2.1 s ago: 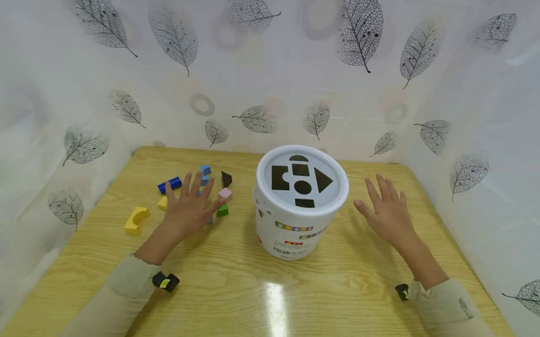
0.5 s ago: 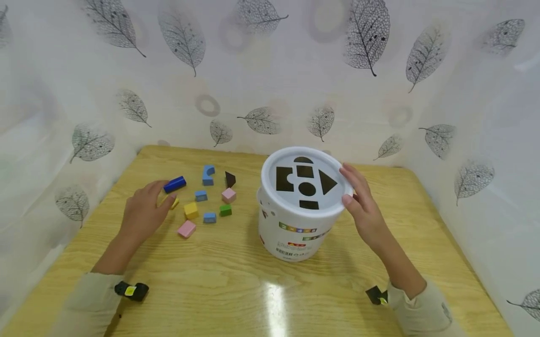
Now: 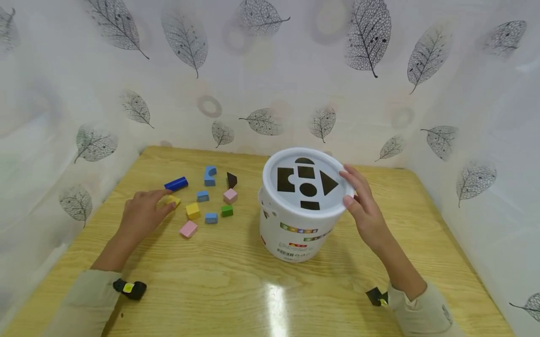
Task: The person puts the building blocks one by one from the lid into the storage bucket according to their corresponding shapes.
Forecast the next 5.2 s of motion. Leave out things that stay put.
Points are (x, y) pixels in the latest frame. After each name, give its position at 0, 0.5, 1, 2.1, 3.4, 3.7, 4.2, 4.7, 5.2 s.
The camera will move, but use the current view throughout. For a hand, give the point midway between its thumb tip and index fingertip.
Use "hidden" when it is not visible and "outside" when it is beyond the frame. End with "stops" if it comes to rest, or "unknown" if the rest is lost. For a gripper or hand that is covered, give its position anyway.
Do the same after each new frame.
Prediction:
yellow semicircle block: (173, 200) (173, 202) (175, 201) (176, 204) (177, 201) (182, 196) (198, 193) (221, 181) (246, 159)
left hand: (173, 198) (173, 203) (175, 202) (177, 204) (178, 200) (184, 195) (200, 192) (222, 180) (247, 159)

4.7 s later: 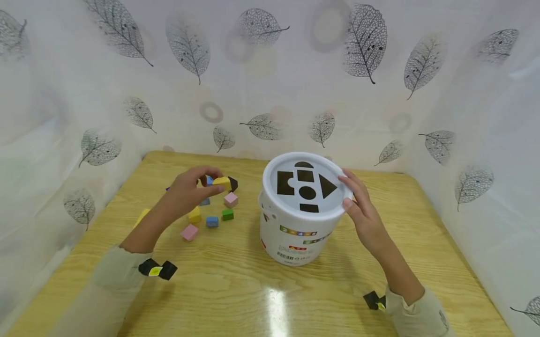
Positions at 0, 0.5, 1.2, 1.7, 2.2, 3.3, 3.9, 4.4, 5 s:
yellow semicircle block: (222, 183) (246, 162) (291, 155) (306, 160) (306, 162) hidden hidden hidden hidden
left hand: (223, 183) (248, 162) (291, 156) (306, 159) (307, 162) (252, 165) (235, 184) (231, 194) (232, 199)

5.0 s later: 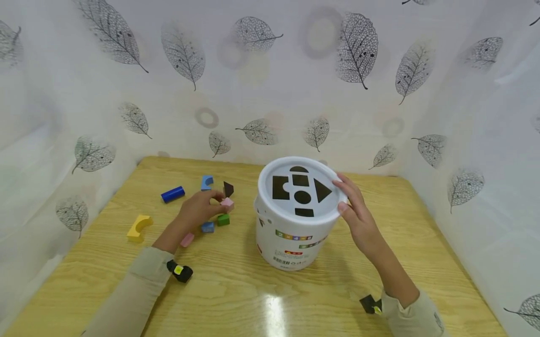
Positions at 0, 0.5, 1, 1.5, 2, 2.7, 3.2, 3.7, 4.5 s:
pink cube block: (227, 204) (228, 204) (229, 204) (229, 198) (236, 179) (259, 162) (291, 169) (303, 177) hidden
left hand: (228, 203) (230, 203) (231, 203) (233, 195) (239, 177) (262, 159) (293, 168) (305, 175) (285, 171)

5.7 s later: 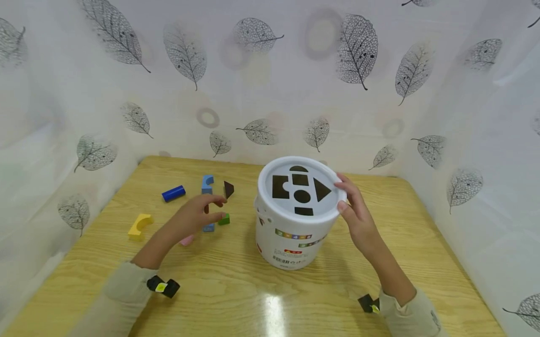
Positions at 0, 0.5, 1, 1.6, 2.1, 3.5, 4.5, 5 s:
green rectangular block: (224, 220) (224, 218) (224, 219) (227, 210) (231, 194) (302, 200) (308, 208) (307, 210)
left hand: (226, 209) (225, 218) (223, 219) (226, 209) (231, 193) (301, 199) (305, 205) (302, 205)

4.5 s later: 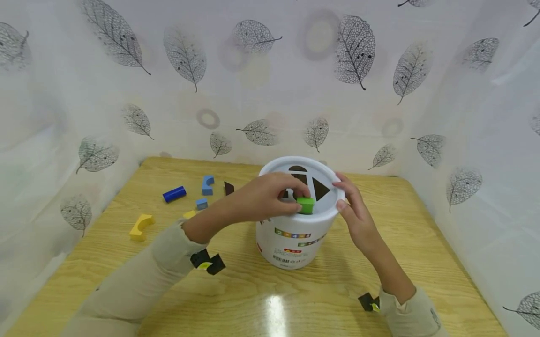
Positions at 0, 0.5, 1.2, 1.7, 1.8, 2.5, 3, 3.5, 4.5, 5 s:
light blue rectangular block: (208, 227) (208, 227) (208, 227) (208, 227) (208, 227) (208, 227) (208, 226) (208, 226) (221, 200) (240, 186)
left hand: (304, 204) (300, 204) (254, 194) (222, 205) (218, 208) (209, 223) (209, 226) (209, 227) (221, 200) (239, 187)

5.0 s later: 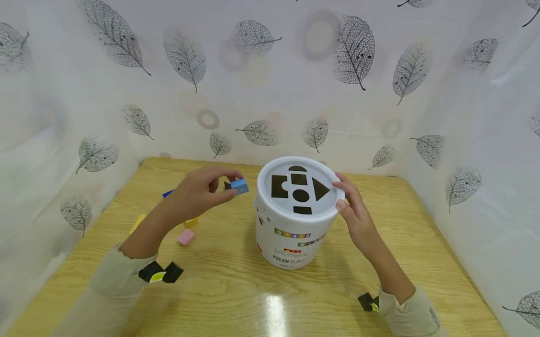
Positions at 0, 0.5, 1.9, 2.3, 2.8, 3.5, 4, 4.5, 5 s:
light blue rectangular block: (240, 186) (278, 183) (304, 205) hidden hidden hidden hidden hidden hidden
left hand: (239, 187) (277, 184) (304, 203) (300, 203) (266, 191) (211, 194) (201, 197) stops

